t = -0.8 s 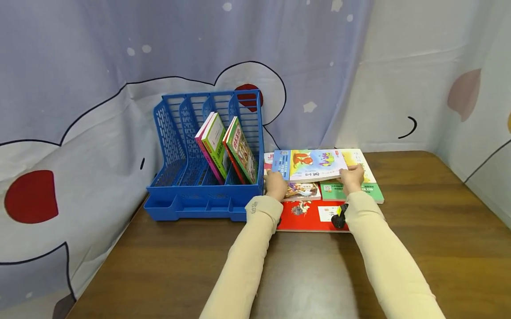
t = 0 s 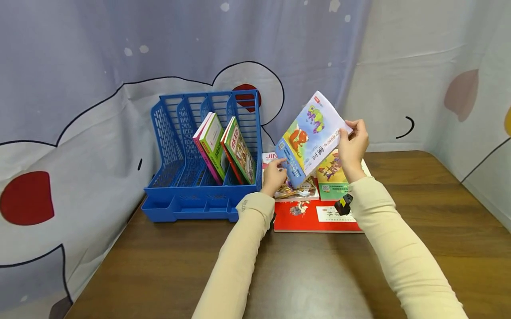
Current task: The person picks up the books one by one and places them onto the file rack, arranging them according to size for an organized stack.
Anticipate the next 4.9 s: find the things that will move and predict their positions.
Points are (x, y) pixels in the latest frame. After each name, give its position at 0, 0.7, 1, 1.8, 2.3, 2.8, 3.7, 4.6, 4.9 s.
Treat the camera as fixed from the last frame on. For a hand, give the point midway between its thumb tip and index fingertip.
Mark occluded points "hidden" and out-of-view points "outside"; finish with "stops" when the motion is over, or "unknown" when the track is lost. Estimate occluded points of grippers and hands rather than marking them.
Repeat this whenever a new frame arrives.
lavender book with fox cover: (312, 139) (317, 149) (319, 148) (306, 125) (303, 125) (302, 131) (290, 148) (282, 142) (270, 126)
left hand: (283, 163) (290, 152) (296, 157) (286, 143) (283, 142) (283, 149) (263, 122) (257, 113) (246, 98)
right hand: (339, 127) (346, 113) (348, 107) (338, 117) (327, 136) (328, 141) (315, 153) (306, 154) (308, 157)

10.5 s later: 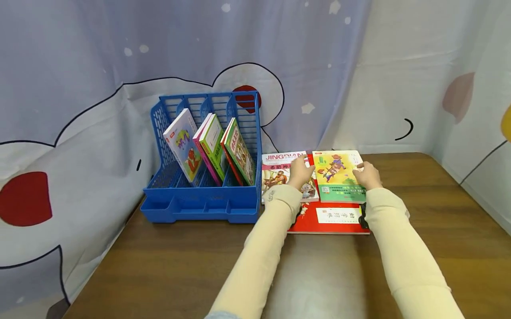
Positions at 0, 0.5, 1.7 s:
left hand: (307, 161) (315, 173) (324, 177)
right hand: (351, 168) (360, 180) (357, 180)

